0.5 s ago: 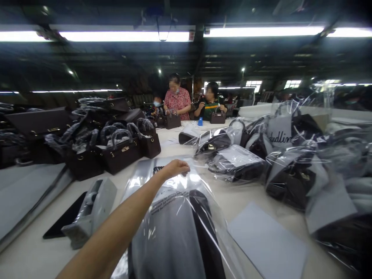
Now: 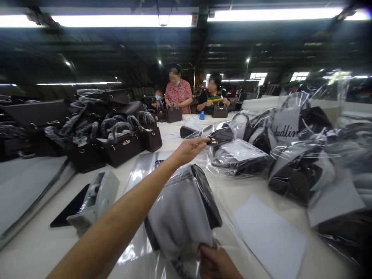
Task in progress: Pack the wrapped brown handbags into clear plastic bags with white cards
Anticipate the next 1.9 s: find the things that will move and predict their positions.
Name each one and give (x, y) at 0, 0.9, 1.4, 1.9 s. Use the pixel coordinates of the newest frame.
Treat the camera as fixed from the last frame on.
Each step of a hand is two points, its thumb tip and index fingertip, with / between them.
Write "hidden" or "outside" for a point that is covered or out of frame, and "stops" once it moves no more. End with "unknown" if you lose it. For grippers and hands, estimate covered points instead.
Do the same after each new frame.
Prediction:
brown handbag wrapped in white foam: (181, 211) (186, 191) stops
white card: (270, 235) (270, 235) (270, 235) (272, 215)
left hand: (206, 146)/(209, 143) (209, 242)/(214, 232) (241, 254)/(237, 230) (240, 210)/(238, 209)
right hand: (200, 240)/(198, 254) (263, 253)/(265, 236) outside/(263, 249) (261, 236)/(257, 222)

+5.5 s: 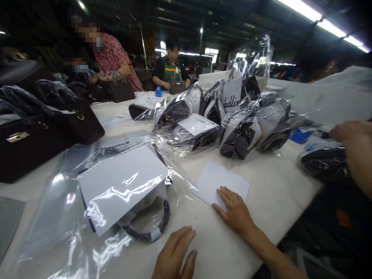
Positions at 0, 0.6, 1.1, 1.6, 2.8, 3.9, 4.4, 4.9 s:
brown handbag wrapped in white foam: (125, 190) (125, 190) (125, 190) (132, 187) (122, 177) (119, 170) (116, 162) (102, 162)
clear plastic bag: (119, 201) (119, 201) (119, 201) (122, 201) (112, 196) (102, 203) (99, 199) (85, 205)
white card: (123, 184) (123, 184) (123, 184) (128, 180) (118, 162) (115, 152) (113, 148) (94, 147)
white card with brown back: (222, 186) (222, 186) (231, 194) (235, 250) (162, 278) (151, 206) (146, 199) (116, 188)
right hand: (214, 204)/(217, 190) (219, 205)/(220, 191) (248, 224)/(246, 205) (258, 246)/(249, 239) (201, 242)/(195, 237) (173, 192)/(173, 194) (174, 192)/(172, 194) (150, 198)/(153, 183)

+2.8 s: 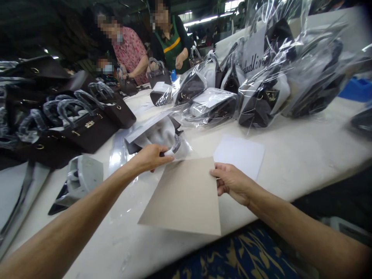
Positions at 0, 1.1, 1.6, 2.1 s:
brown handbag wrapped in white foam: (152, 135) (150, 132) (147, 129) (138, 128)
clear plastic bag: (148, 151) (143, 155) (141, 155) (134, 156)
white card: (148, 124) (145, 119) (143, 118) (132, 117)
white card with brown back: (185, 195) (175, 162) (171, 157) (150, 146)
left hand: (176, 159)/(169, 161) (169, 149)/(164, 152) (164, 142)/(160, 143) (154, 134)/(152, 138)
right hand: (210, 175)/(206, 172) (191, 150)/(191, 152) (192, 151)/(189, 152) (173, 150)/(174, 140)

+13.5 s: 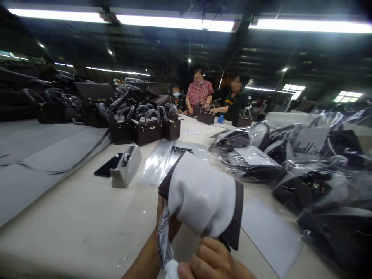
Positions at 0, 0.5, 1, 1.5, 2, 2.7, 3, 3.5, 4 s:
brown handbag wrapped in white foam: (201, 198) (207, 220) (194, 219) (197, 203) stops
clear plastic bag: (171, 157) (171, 157) (171, 157) (171, 157) (181, 151) (180, 152) (180, 150) (180, 147) (184, 145)

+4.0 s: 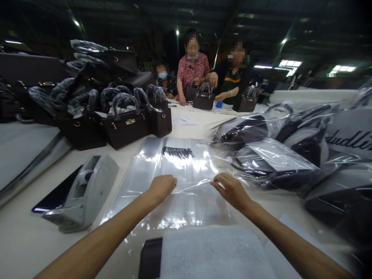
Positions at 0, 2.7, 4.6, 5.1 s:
brown handbag wrapped in white foam: (206, 256) hidden hidden outside
clear plastic bag: (177, 170) (179, 169) hidden (181, 205)
right hand: (212, 183)/(214, 186) (197, 163)/(192, 151) unknown

